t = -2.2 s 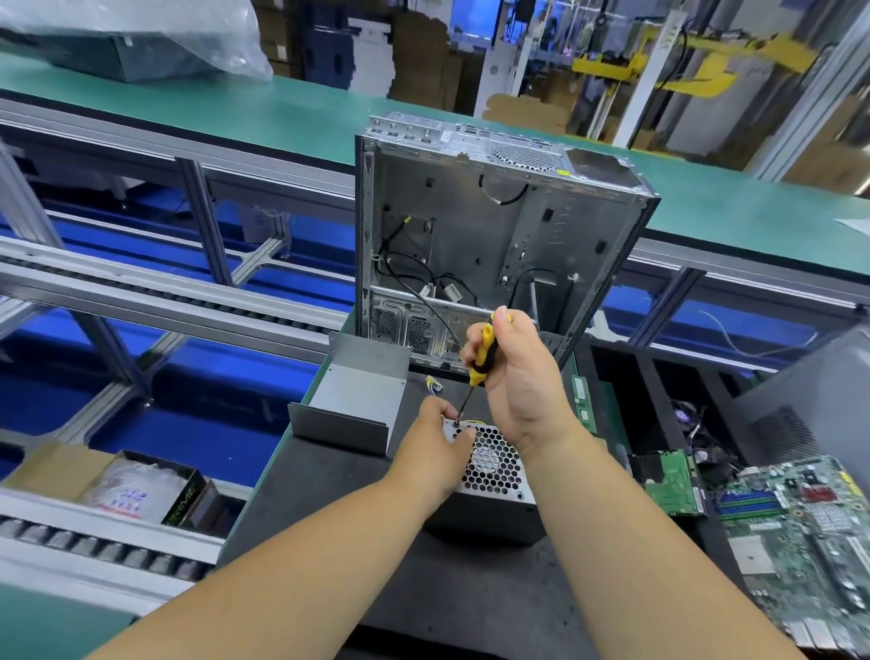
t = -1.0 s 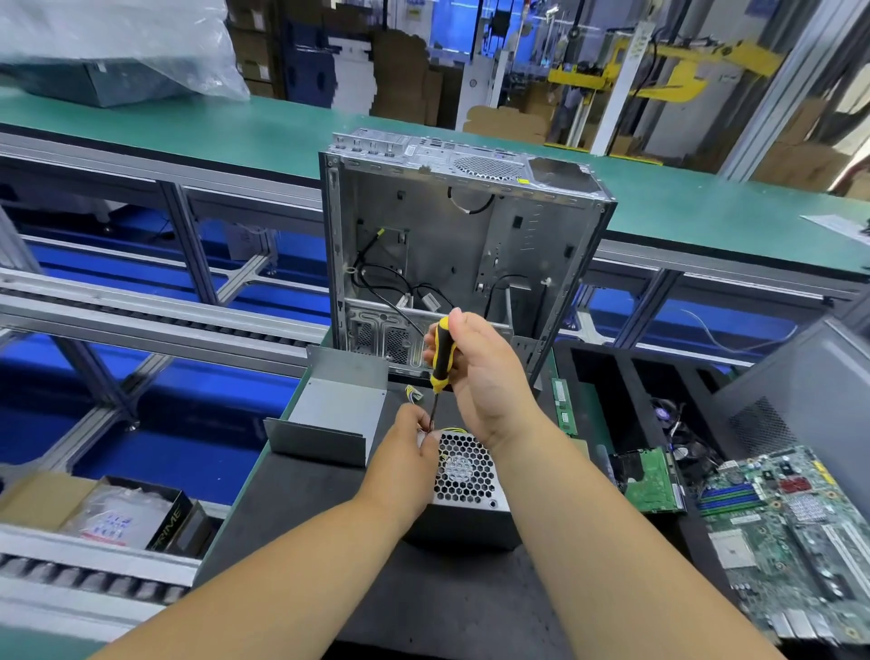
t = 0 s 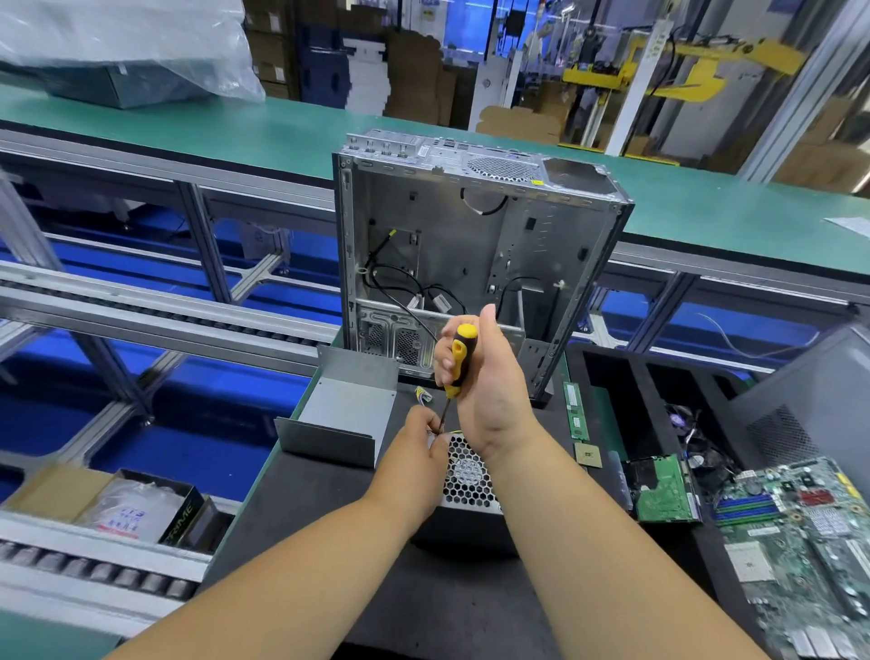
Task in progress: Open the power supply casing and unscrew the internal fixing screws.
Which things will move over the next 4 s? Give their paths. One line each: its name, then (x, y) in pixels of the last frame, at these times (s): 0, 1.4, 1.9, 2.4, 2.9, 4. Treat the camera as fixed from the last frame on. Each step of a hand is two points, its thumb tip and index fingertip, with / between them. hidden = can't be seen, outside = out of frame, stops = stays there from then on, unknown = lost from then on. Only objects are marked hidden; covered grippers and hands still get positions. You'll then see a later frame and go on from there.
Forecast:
yellow and black screwdriver: (457, 370) (467, 369) (458, 365) (464, 369) (500, 346) (456, 423)
power supply unit with honeycomb grille: (468, 490) (473, 490) (474, 490) (474, 491) (488, 492) (472, 500)
left hand: (442, 430)/(438, 432) (442, 430)/(440, 431) (442, 428)/(440, 429) (442, 427)/(440, 430) (446, 428)/(440, 431) (454, 448)/(439, 430)
right hand: (476, 306)/(445, 338) (497, 304)/(447, 345) (471, 308)/(447, 338) (475, 306)/(450, 354) (476, 349)/(474, 360) (452, 432)/(437, 423)

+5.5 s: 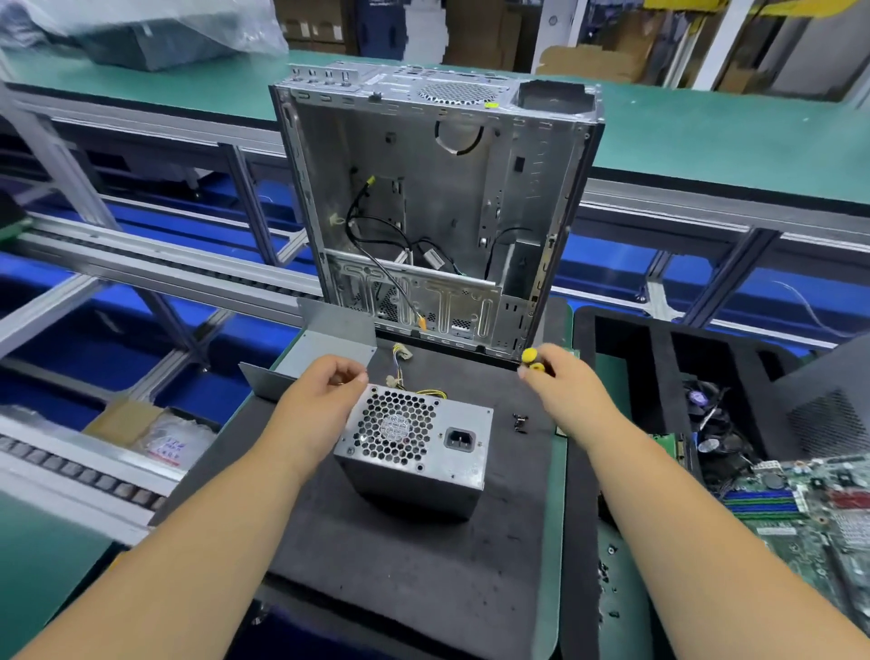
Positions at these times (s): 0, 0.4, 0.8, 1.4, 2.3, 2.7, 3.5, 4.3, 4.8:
yellow and black screwdriver: (534, 361) (463, 338) (355, 384) (338, 398) (333, 399) (331, 397) (324, 398) stops
power supply unit with honeycomb grille: (415, 452) (414, 450) (396, 461) (390, 461) (389, 461) (387, 462) (387, 464) (389, 462) (398, 460)
left hand: (361, 374)/(368, 375) (350, 419)/(361, 401) (356, 463)/(356, 427) (354, 460)/(343, 445) (356, 459)/(342, 447) (357, 457)/(342, 445) (362, 460)/(349, 438) (368, 461)/(346, 409) (374, 453)/(353, 417)
right hand: (519, 367)/(529, 378) (465, 320)/(457, 315) (355, 358)/(356, 364) (335, 376)/(335, 380) (330, 378)/(329, 377) (330, 377)/(328, 377) (314, 374)/(319, 351) (303, 378)/(304, 353) (329, 373)/(317, 351)

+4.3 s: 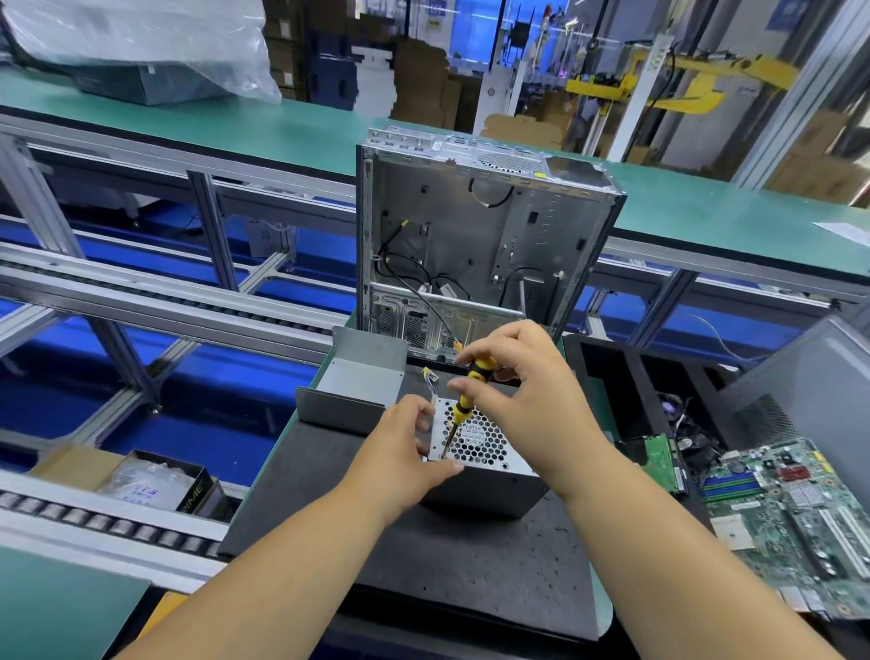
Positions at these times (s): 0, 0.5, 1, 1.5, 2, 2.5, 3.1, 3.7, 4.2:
left hand: (461, 462)/(440, 417) (459, 456)/(439, 426) (458, 453)/(440, 426) (459, 451)/(441, 424) (460, 450)/(442, 423) (460, 450)/(442, 423) (462, 452)/(448, 438) (459, 452)/(441, 443) (460, 454)/(443, 447)
right hand: (451, 382)/(453, 362) (469, 378)/(467, 360) (468, 348)/(493, 352) (457, 368)/(458, 362) (457, 366)/(461, 364) (457, 362)/(463, 361) (455, 367)/(461, 365) (466, 373)/(467, 359) (460, 361)/(471, 355)

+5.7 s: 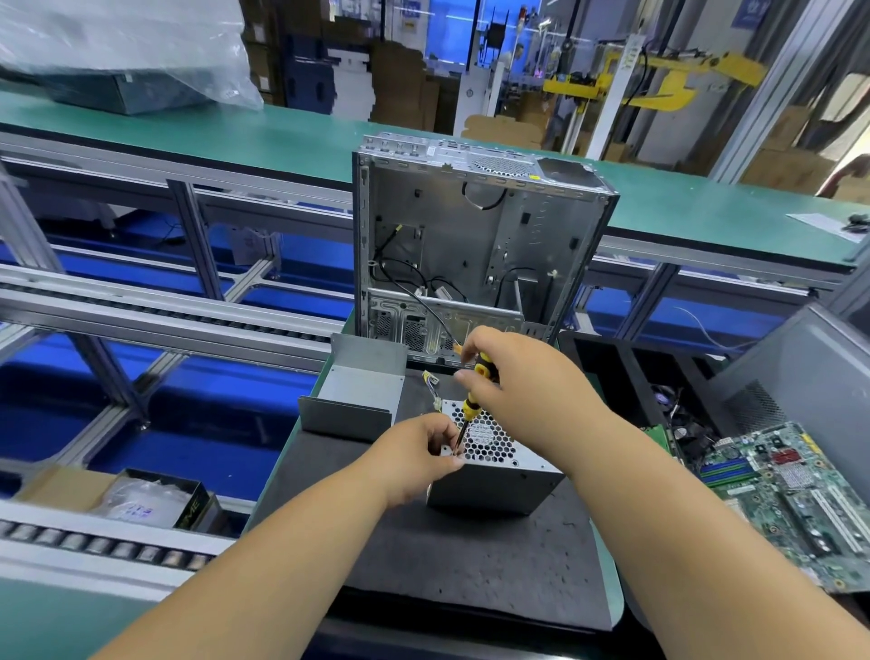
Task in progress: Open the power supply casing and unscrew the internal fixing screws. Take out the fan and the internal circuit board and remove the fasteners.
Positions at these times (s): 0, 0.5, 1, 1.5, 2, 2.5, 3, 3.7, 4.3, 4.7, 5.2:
yellow and black screwdriver: (473, 400) (485, 396) (514, 381) (524, 356) (467, 435) (465, 434) (557, 377) (559, 412) (542, 388) (535, 395) (523, 430)
power supply unit with honeycomb grille: (495, 461) (499, 461) (502, 456) (497, 458) (488, 476) (490, 477) (501, 453) (496, 455) (492, 455) (499, 445) (487, 430)
left hand: (463, 458)/(457, 453) (462, 460)/(454, 455) (460, 458)/(458, 453) (455, 473)/(453, 450) (422, 465)/(438, 444) (429, 450)/(438, 440) (436, 401)/(435, 410) (462, 392)/(457, 398) (483, 404)/(465, 408) (489, 426)/(470, 414) (478, 451)/(466, 423)
right hand: (455, 364)/(466, 359) (487, 373)/(488, 364) (525, 344)/(539, 364) (505, 362)/(499, 352) (443, 457)/(453, 439) (454, 441)/(451, 441) (541, 385)/(544, 388) (557, 421)/(559, 423) (518, 394)/(528, 404) (500, 416)/(528, 415) (490, 447)/(521, 437)

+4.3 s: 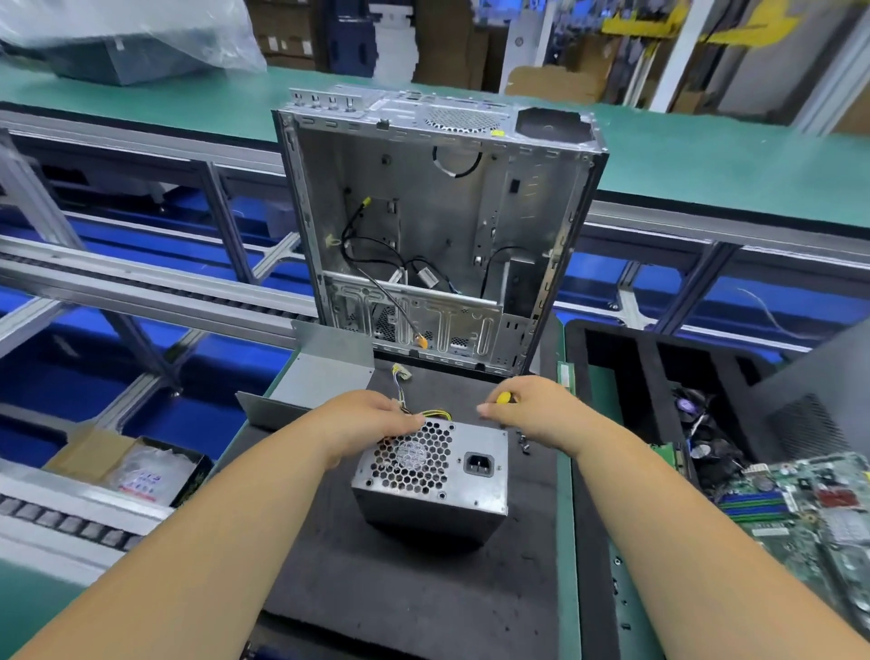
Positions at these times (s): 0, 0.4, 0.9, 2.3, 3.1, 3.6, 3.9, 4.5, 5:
yellow and black screwdriver: (504, 399) (484, 412) (472, 451) (443, 458) (445, 456) (479, 409) (540, 415) (570, 525) (571, 548)
power supply unit with honeycomb grille: (432, 476) (439, 470) (438, 448) (424, 459) stops
small black cooling fan: hidden hidden hidden hidden hidden (416, 443) (417, 418) (453, 436) (482, 453)
left hand: (424, 416)/(412, 416) (422, 445)/(408, 428) (416, 471)/(405, 437) (384, 463)/(385, 459) (384, 437)/(388, 445) (405, 428)/(407, 407) (403, 397)/(399, 386) (430, 411)/(427, 414) (456, 423)/(456, 429)
right hand: (474, 404)/(486, 416) (434, 435)/(472, 435) (427, 468)/(466, 459) (419, 462)/(422, 466) (424, 453)/(422, 455) (451, 418)/(446, 410) (537, 396)/(541, 404) (571, 547)/(587, 552) (582, 514)/(592, 524)

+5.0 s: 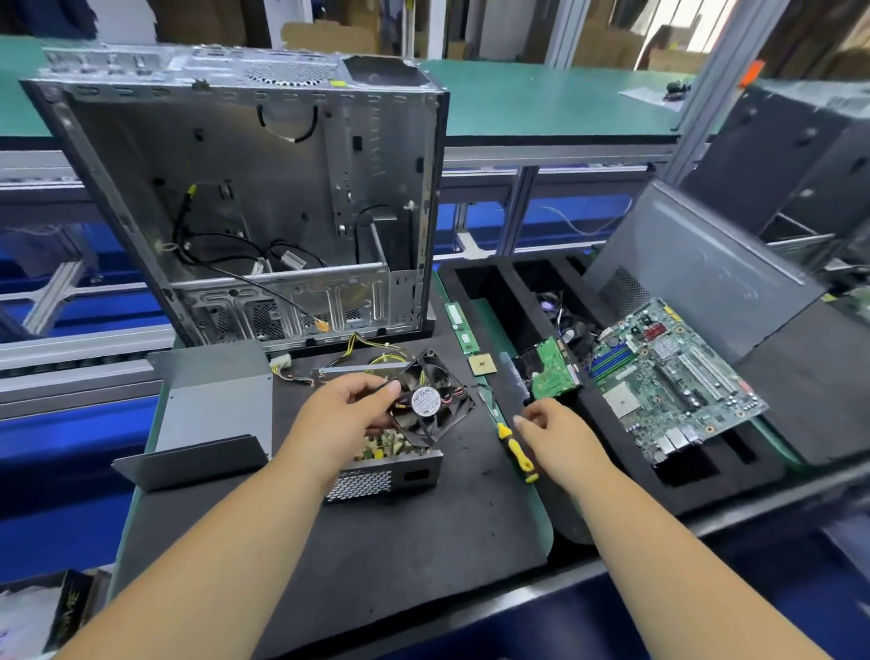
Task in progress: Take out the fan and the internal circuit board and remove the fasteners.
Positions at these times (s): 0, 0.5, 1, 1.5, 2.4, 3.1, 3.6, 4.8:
small black cooling fan: (426, 400) (531, 389) (495, 358) (353, 343) (211, 403) (200, 415) (200, 415) hidden
left hand: (395, 382)/(396, 389) (517, 361)/(512, 368) (461, 337)/(452, 332) (366, 379)/(352, 292) (215, 433)/(204, 369) (295, 376)/(304, 359) (395, 382)/(408, 371) (255, 381)/(259, 356)
right hand: (515, 415)/(525, 420) (548, 342)/(533, 334) (510, 339)/(507, 327) (369, 322)/(378, 319) (283, 390)/(285, 386) (411, 333)/(402, 334) (491, 398)/(501, 397) (353, 363)/(371, 331)

